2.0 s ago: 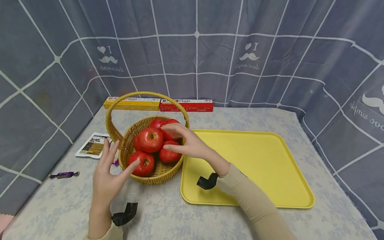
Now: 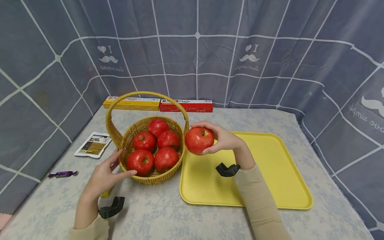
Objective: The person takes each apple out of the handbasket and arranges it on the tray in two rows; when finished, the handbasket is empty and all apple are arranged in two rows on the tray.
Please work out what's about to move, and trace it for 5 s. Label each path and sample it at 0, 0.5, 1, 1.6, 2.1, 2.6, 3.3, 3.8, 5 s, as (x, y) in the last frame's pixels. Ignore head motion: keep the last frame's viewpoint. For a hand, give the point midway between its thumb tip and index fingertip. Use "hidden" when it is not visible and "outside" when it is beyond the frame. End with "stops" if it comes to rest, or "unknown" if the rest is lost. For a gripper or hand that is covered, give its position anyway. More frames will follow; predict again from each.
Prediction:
red apple: (199, 141) (205, 133) (201, 135) stops
red apple: (166, 159) (166, 159) (166, 159) (166, 159) (166, 159) (164, 160) (168, 150) (209, 124) (235, 135)
right hand: (195, 139) (201, 130) (197, 132) (194, 120) (162, 151) (158, 160) (167, 146) (211, 116) (238, 124)

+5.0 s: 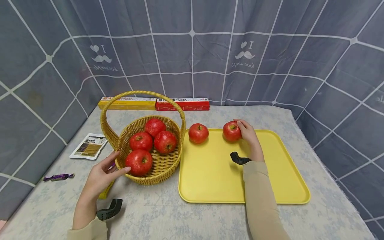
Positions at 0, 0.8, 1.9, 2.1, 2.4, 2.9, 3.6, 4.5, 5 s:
red apple: (139, 163) (139, 163) (138, 162) (138, 163) (138, 164) (141, 165) (163, 148) (262, 116) (267, 127)
right hand: (235, 120) (222, 104) (137, 157) (134, 160) (134, 163) (138, 163) (162, 144) (265, 111) (273, 120)

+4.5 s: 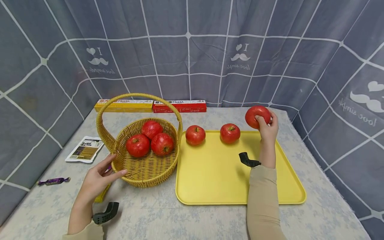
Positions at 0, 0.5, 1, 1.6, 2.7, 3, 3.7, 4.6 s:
red apple: (257, 117) (263, 128) (266, 133) stops
red apple: (162, 144) (162, 144) (162, 144) (162, 144) (162, 144) (160, 144) (153, 153) (182, 160)
right hand: (261, 112) (269, 121) (274, 125) (261, 102) (153, 142) (149, 142) (147, 155) (175, 154)

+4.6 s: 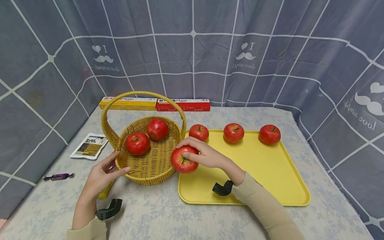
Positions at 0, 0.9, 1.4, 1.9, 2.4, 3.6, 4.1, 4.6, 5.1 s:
red apple: (185, 159) (196, 175) (193, 179) stops
red apple: (157, 129) (157, 129) (157, 129) (157, 129) (157, 129) (155, 133) (155, 142) (152, 142) (199, 139)
right hand: (178, 152) (188, 167) (182, 147) (147, 122) (148, 116) (150, 130) (148, 139) (144, 143) (190, 142)

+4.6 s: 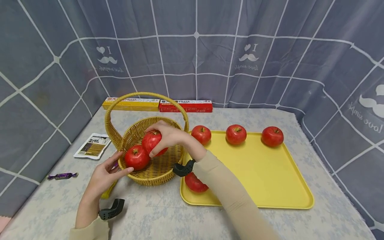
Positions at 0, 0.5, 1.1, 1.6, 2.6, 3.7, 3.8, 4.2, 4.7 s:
red apple: (154, 143) (202, 140) (236, 163) (240, 174) stops
right hand: (146, 143) (193, 143) (230, 167) (235, 178) (173, 127) (135, 145) (135, 147) (134, 155) (134, 164)

